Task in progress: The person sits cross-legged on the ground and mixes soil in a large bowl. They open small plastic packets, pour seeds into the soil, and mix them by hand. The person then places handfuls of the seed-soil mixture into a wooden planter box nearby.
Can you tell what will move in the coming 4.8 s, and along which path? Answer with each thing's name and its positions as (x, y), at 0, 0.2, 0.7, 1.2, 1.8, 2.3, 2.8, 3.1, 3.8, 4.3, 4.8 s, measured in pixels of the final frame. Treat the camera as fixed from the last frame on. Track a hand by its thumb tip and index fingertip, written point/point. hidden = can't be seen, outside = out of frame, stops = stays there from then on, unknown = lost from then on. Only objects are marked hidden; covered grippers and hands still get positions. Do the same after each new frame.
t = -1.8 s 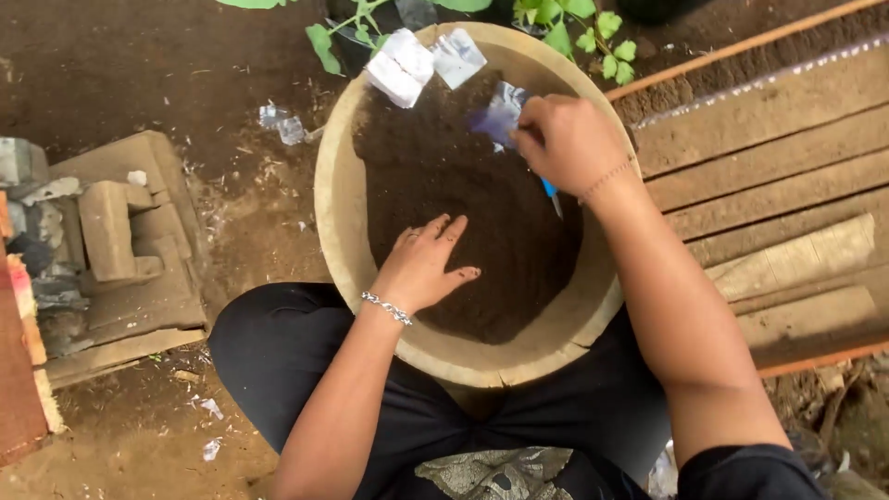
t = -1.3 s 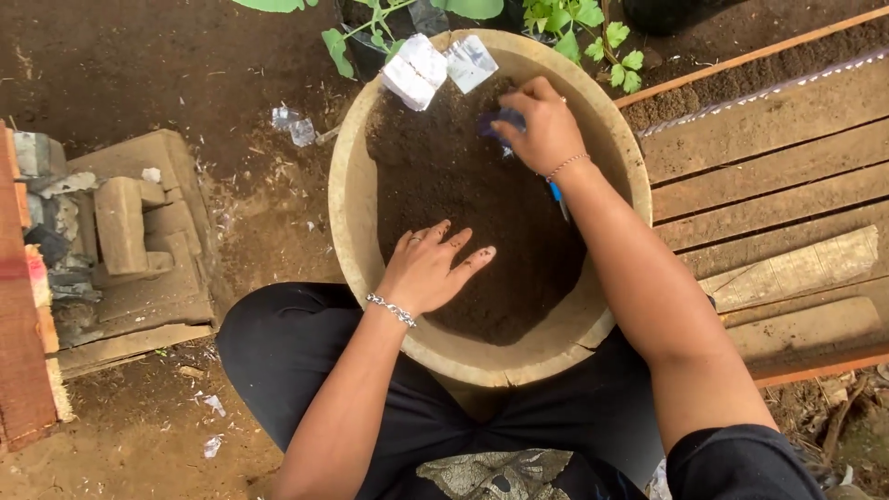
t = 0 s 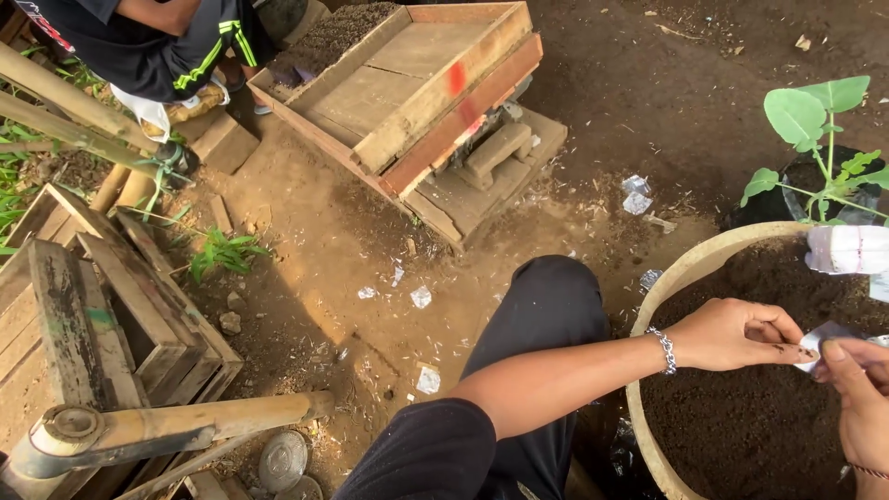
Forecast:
small clear plastic seedling bag: (820, 347) (810, 372) (861, 386) (879, 387) (872, 398) (846, 381) (834, 345) (804, 316) (783, 331) (752, 386) (734, 345)
left hand: (800, 359)/(802, 348) (796, 357)/(816, 350) (831, 361)/(830, 368) (843, 386)/(843, 379) (842, 389)/(843, 386) (842, 372)/(827, 332) (804, 338)/(825, 319) (784, 318)/(799, 299) (767, 337)/(789, 323) (737, 391)/(753, 392) (722, 341)/(742, 336)
right hand: (833, 350)/(830, 341) (825, 359)/(825, 354) (842, 386)/(861, 358) outside outside (873, 389)/(868, 386) (733, 349)/(753, 340) (648, 350)/(659, 334) (773, 373)/(753, 380) (869, 364)/(839, 366) (677, 398)/(700, 415)

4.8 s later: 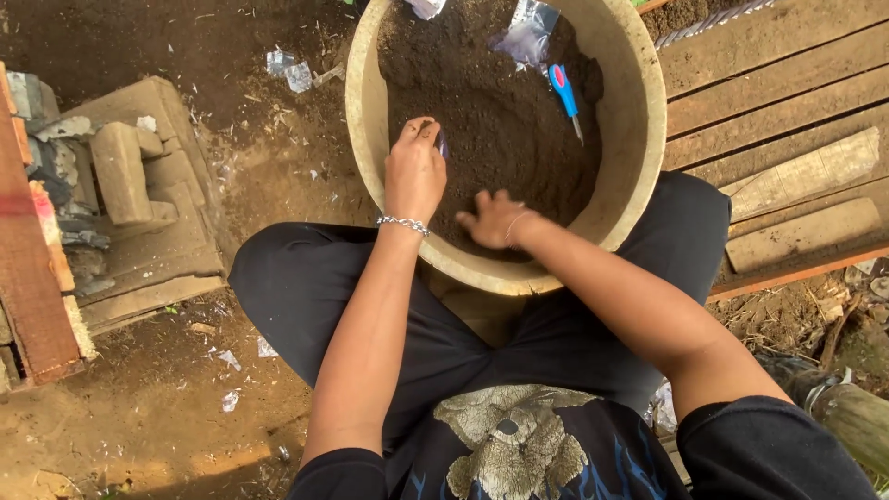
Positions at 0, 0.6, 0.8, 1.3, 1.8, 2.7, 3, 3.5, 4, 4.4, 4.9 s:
small clear plastic seedling bag: (439, 143) (467, 154) (444, 148) (449, 139) (480, 157) (479, 204) (493, 166) (482, 138) (482, 140) (471, 147) (459, 149)
left hand: (430, 150)/(435, 129) (463, 169)/(463, 154) (437, 154)/(441, 127) (448, 150)/(453, 123) (478, 166)/(485, 146) (468, 206)/(494, 187) (475, 188)/(478, 135) (497, 183)/(475, 131) (493, 171)/(479, 125) (482, 173)/(470, 125) (489, 163)/(476, 127)
right hand: (457, 215)/(483, 201) (498, 66)/(472, 102) (511, 113)/(527, 113) (440, 212)/(443, 214) (494, 74)/(488, 112) (496, 228)/(503, 209) (486, 193)/(468, 174) (478, 143)/(480, 123) (472, 143)/(472, 126) (525, 85)/(533, 100) (498, 165)/(498, 138)

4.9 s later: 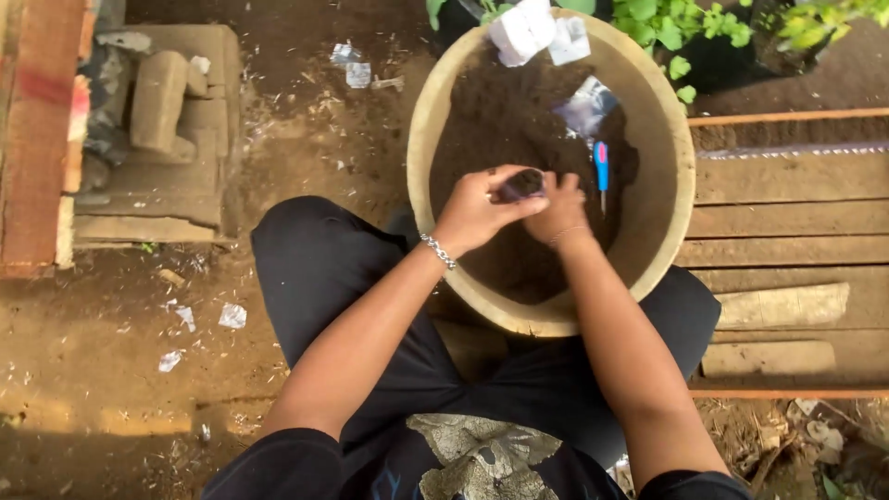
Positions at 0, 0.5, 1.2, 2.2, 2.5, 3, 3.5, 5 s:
small clear plastic seedling bag: (520, 186) (505, 195) (519, 202) (517, 187) (508, 185) (504, 186) (536, 192) (733, 179)
left hand: (544, 207)/(540, 172) (521, 212)/(523, 181) (528, 216)/(522, 189) (531, 202)/(531, 171) (525, 201)/(525, 170) (521, 198)/(524, 174) (543, 209)/(541, 176) (557, 265)/(549, 241)
right hand: (528, 213)/(534, 190) (496, 268)/(479, 249) (535, 201)/(521, 191) (572, 202)/(536, 165) (556, 216)/(521, 164) (549, 217)/(515, 168) (547, 220)/(543, 170) (716, 181)/(724, 170)

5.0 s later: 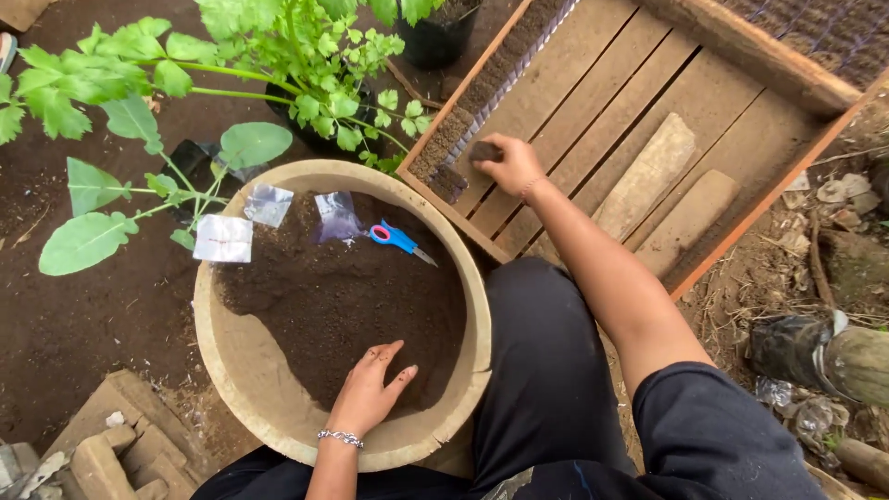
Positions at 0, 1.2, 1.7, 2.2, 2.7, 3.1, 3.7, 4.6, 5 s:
small clear plastic seedling bag: (485, 153) (445, 183) stops
small clear plastic seedling bag: hidden (319, 231) (295, 242) (300, 390) (259, 398) (258, 403) (268, 398) (282, 408) (258, 393)
left hand: (411, 368)/(400, 343) (393, 382)/(383, 352) (370, 393)/(355, 359) (290, 398)/(290, 386) (243, 401)/(246, 393) (234, 409)/(250, 411) (247, 421)/(251, 408) (258, 420)/(263, 414) (255, 404)/(217, 400)
right hand: (478, 163)/(476, 149) (337, 218)/(325, 215) (287, 232)/(276, 231) (285, 390)/(257, 364) (254, 390)/(241, 372) (263, 398)/(237, 370) (268, 391)/(238, 369) (288, 398)/(248, 383) (257, 377)/(246, 356)

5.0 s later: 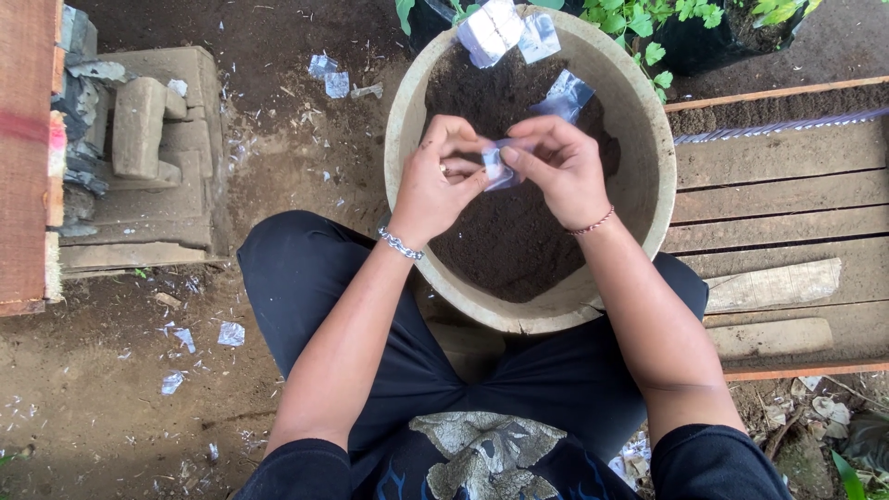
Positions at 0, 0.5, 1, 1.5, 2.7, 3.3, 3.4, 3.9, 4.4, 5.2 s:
small clear plastic seedling bag: (499, 165) (492, 143) (471, 137) (492, 183) (480, 181) (496, 196) (494, 196) (512, 245) (510, 232) (504, 200)
left hand: (492, 171)/(480, 140) (476, 155)/(479, 132) (469, 151)/(473, 128) (494, 192)/(499, 178) (478, 188)/(485, 166) (500, 216)/(504, 193) (500, 211)/(511, 185) (507, 261)/(528, 233) (495, 234)/(502, 181) (530, 228)/(524, 178)
right hand: (501, 153)/(509, 130) (487, 153)/(487, 141) (432, 239)/(429, 225) (543, 145)/(530, 159) (514, 163)/(507, 180) (564, 138)/(534, 169) (553, 164)/(539, 154) (508, 278)/(496, 261) (508, 261)/(504, 251) (519, 202)/(520, 173)

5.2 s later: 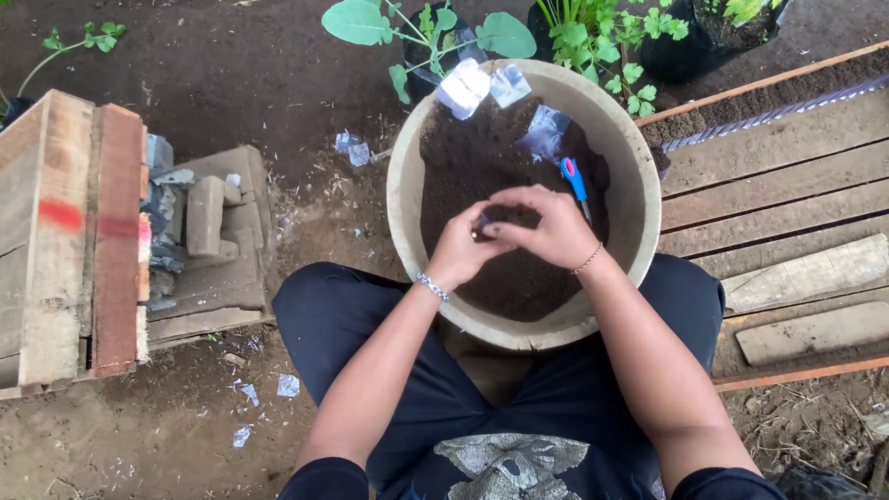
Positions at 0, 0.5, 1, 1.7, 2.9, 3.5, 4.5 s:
small clear plastic seedling bag: (486, 225) (477, 215) (490, 223) (492, 226) (513, 209) (731, 143) (685, 151)
left hand: (517, 247)/(505, 204) (491, 226)/(485, 200) (499, 239)/(498, 214) (511, 240)/(508, 220) (509, 230)/(503, 176) (512, 262)/(512, 229) (508, 249)/(518, 226)
right hand: (496, 224)/(493, 199) (473, 296)/(478, 272) (513, 219)/(504, 202) (511, 218)/(487, 207) (503, 224)/(501, 199) (707, 147)/(724, 133) (682, 171)/(689, 136)

